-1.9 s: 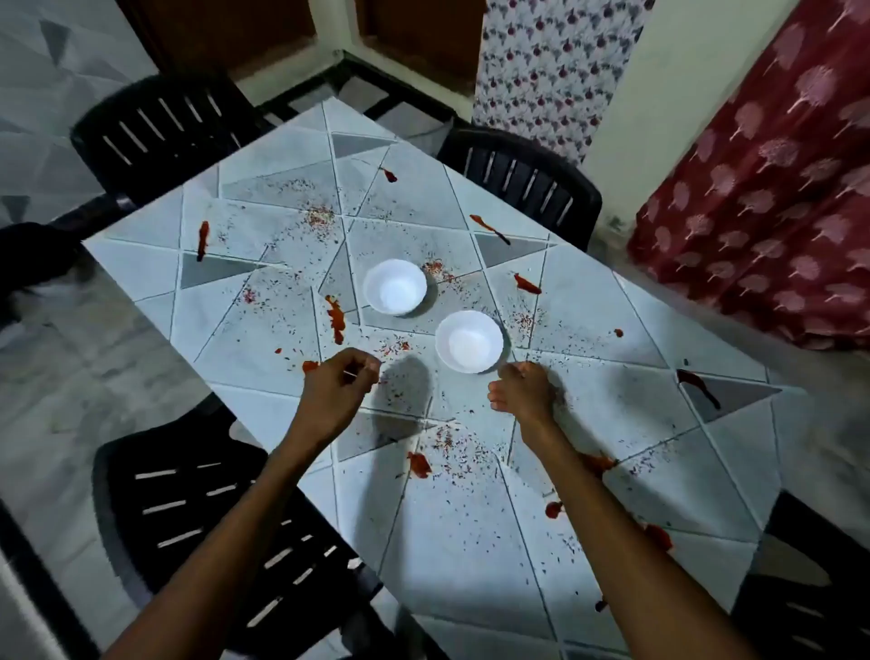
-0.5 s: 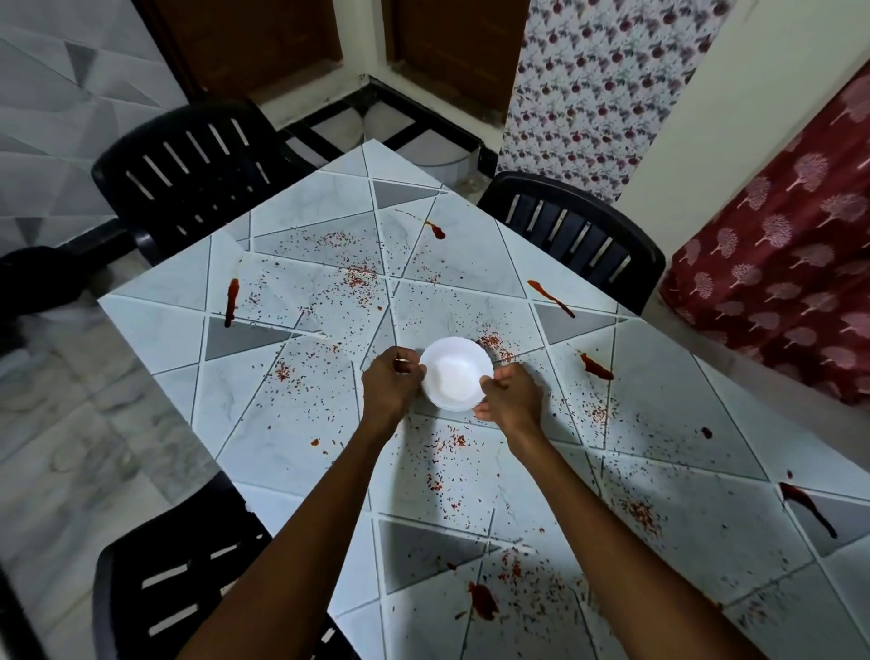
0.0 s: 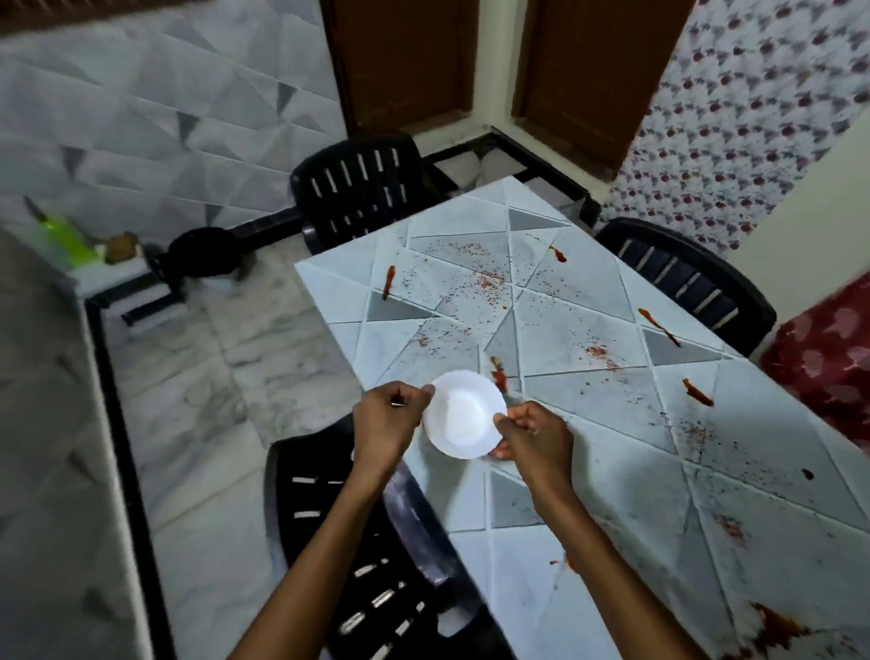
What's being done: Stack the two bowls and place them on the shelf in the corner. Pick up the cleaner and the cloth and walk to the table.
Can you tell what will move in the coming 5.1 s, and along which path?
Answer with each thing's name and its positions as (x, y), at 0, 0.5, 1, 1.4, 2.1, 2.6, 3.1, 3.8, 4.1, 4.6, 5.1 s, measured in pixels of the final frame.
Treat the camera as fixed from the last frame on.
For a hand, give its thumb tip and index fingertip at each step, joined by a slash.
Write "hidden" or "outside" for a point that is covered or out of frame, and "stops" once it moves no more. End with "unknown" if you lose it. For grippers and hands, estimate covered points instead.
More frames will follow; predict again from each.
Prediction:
white bowl: (464, 414) (103, 484) (2, 401) outside outside (24, 207) (85, 265) (89, 271) stops
green spray bottle with pink nozzle: (65, 240) (65, 240) (65, 240) (65, 240) (65, 240) (65, 240) (65, 240) (65, 240) (66, 236) (58, 236) (8, 179)
yellow cloth: (121, 248) (121, 248) (121, 248) (121, 248) (121, 248) (121, 248) (121, 248) (121, 248) (120, 247) (122, 244) (75, 189)
left hand: (430, 387)/(423, 409) (41, 476)/(26, 507) outside outside outside (8, 210)/outside (71, 268)/(68, 269) (69, 257)/(57, 264) (70, 230)/(52, 228) (64, 229)/(50, 228) (10, 170)/outside
right hand: (498, 422)/(503, 424) (163, 455)/(160, 473) (55, 380)/(55, 386) outside outside (41, 203)/(40, 198) (94, 257)/(99, 258) (110, 252)/(117, 251) (115, 245)/(136, 240) (117, 240)/(126, 242) (70, 184)/(80, 188)

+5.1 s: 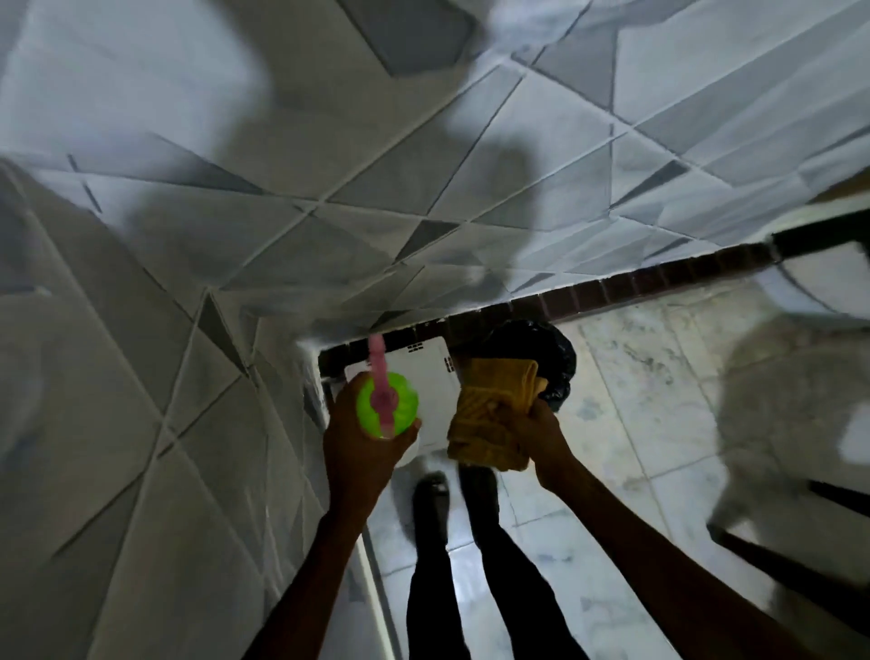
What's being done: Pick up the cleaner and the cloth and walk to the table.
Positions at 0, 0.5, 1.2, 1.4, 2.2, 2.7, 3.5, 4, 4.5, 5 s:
green spray bottle with pink nozzle: (386, 403) (737, 650) outside hidden hidden hidden hidden hidden hidden hidden
yellow cloth: (493, 412) outside outside hidden hidden hidden hidden hidden hidden hidden
left hand: (423, 424)/(376, 381) outside unknown
right hand: (494, 410)/(498, 400) outside outside unknown

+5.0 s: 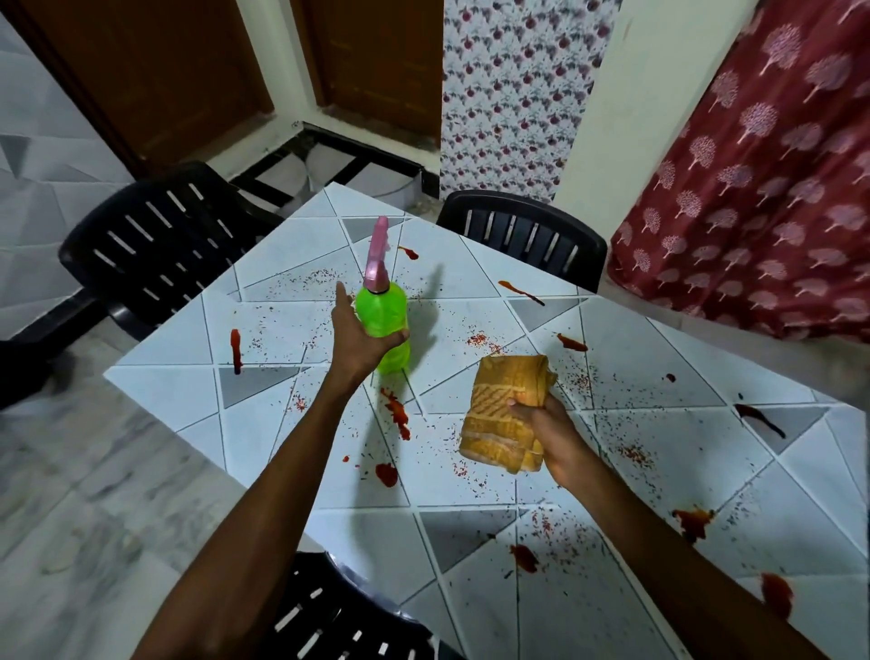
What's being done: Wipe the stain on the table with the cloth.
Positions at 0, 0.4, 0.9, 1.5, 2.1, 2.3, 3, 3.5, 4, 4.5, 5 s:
yellow cloth: (506, 411) (615, 487) (845, 597) (854, 515) (652, 431) (734, 422) (612, 382) (679, 369) (536, 370) (577, 328) (488, 394)
left hand: (409, 336)/(342, 291) (521, 441)/(528, 437) (720, 509)/(728, 505) (705, 466)/(668, 414) (614, 417)/(599, 385) (619, 417)/(600, 381) (585, 398)/(570, 370) (553, 393)/(542, 373) (508, 397)/(494, 377) (494, 401)/(481, 377) (480, 414)/(466, 398)
right hand: (505, 406)/(505, 390) (614, 485)/(610, 464) (845, 592)/(843, 574) (851, 501)/(855, 500) (656, 429)/(645, 417) (739, 405)/(731, 400) (621, 383)/(606, 375) (677, 345)/(671, 343) (553, 379)/(531, 364) (580, 310)/(574, 315) (489, 392)/(474, 384)

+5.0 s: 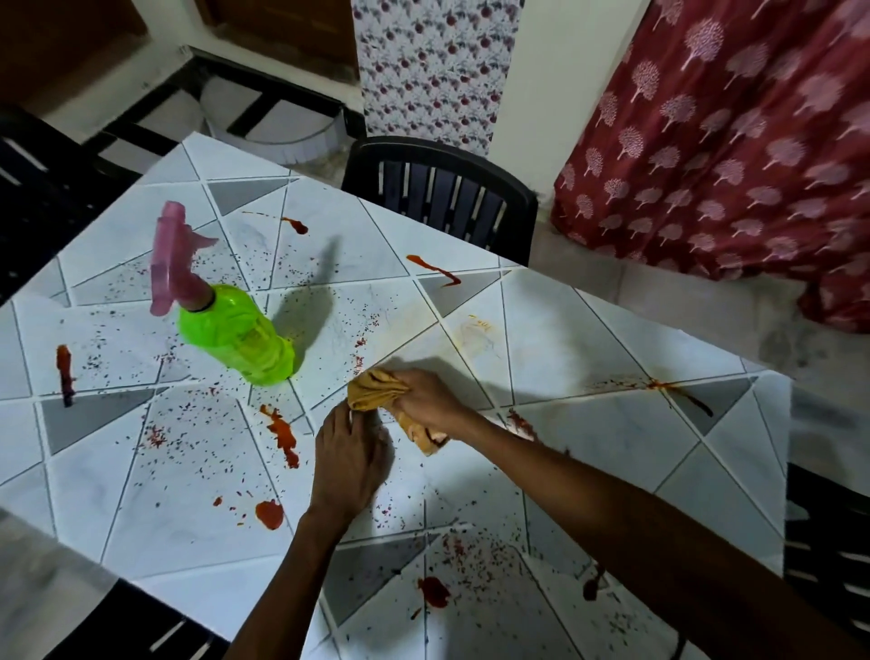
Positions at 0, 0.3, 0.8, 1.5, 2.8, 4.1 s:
yellow cloth: (390, 404) (535, 420) (578, 423) (616, 512) outside outside
left hand: (379, 432)/(366, 410) (410, 437)/(396, 412) (443, 463)/(421, 427) (468, 500)/(456, 453) (502, 611)/(478, 553) (394, 572)/(386, 524)
right hand: (391, 402)/(373, 394) (541, 419)/(524, 394) (577, 407)/(569, 408) (620, 493)/(619, 475) outside/(742, 647) outside/(627, 652)

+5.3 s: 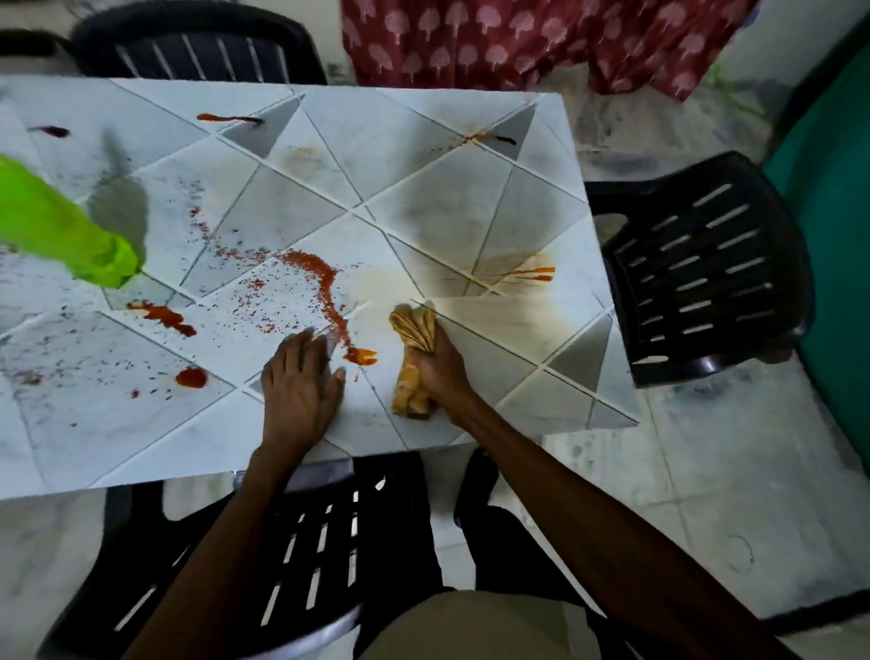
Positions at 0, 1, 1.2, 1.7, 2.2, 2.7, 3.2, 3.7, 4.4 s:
yellow cloth: (412, 358) (317, 277) (422, 324) (463, 401) (309, 400) (215, 306) (311, 345) (442, 363) (282, 237)
left hand: (339, 369)/(319, 342) (234, 352)/(198, 330) (271, 367)/(239, 345) (331, 433)/(297, 409) (218, 433)/(182, 411) (142, 422)/(115, 397) (185, 379)/(179, 345) (290, 362)/(275, 328) (262, 311)/(228, 289)
right hand: (411, 349)/(421, 320) (313, 273)/(319, 251) (422, 315)/(427, 292) (460, 405)/(462, 371) (301, 397)/(319, 356) (199, 302)/(252, 279) (308, 343)/(325, 325) (440, 349)/(450, 336) (281, 232)/(282, 211)

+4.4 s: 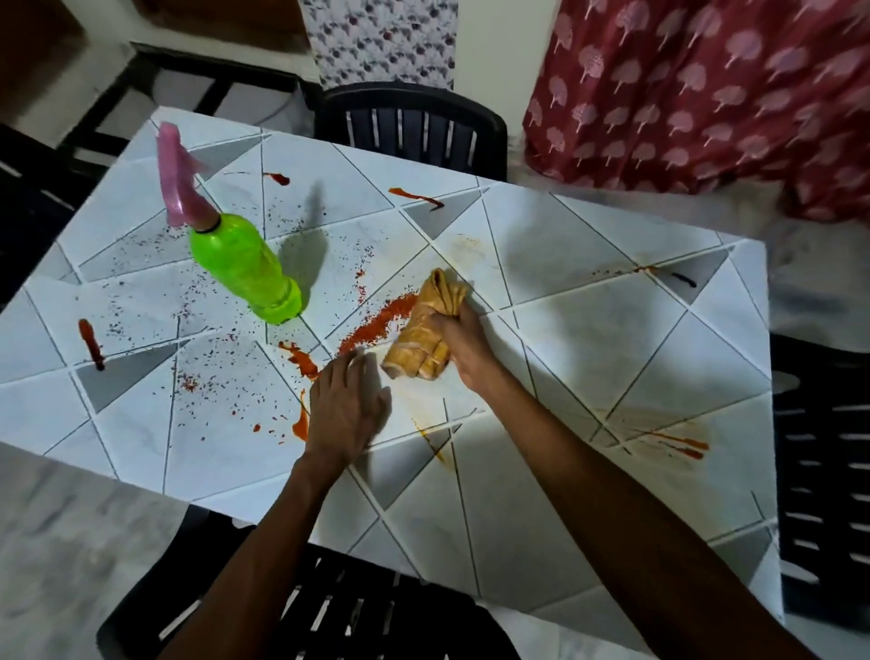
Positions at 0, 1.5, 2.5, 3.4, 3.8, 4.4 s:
yellow cloth: (426, 325) (478, 243) (458, 306) (404, 435) (288, 393) (345, 473)
left hand: (385, 392)/(362, 359) (382, 358)/(344, 312) (377, 358)/(345, 312) (249, 418)/(227, 392) (218, 450)/(204, 417) (201, 459)/(196, 430)
right hand: (428, 323)/(434, 300) (471, 226)/(478, 224) (444, 290)/(446, 293) (405, 419)/(426, 405) (289, 382)/(323, 366) (352, 464)/(380, 444)

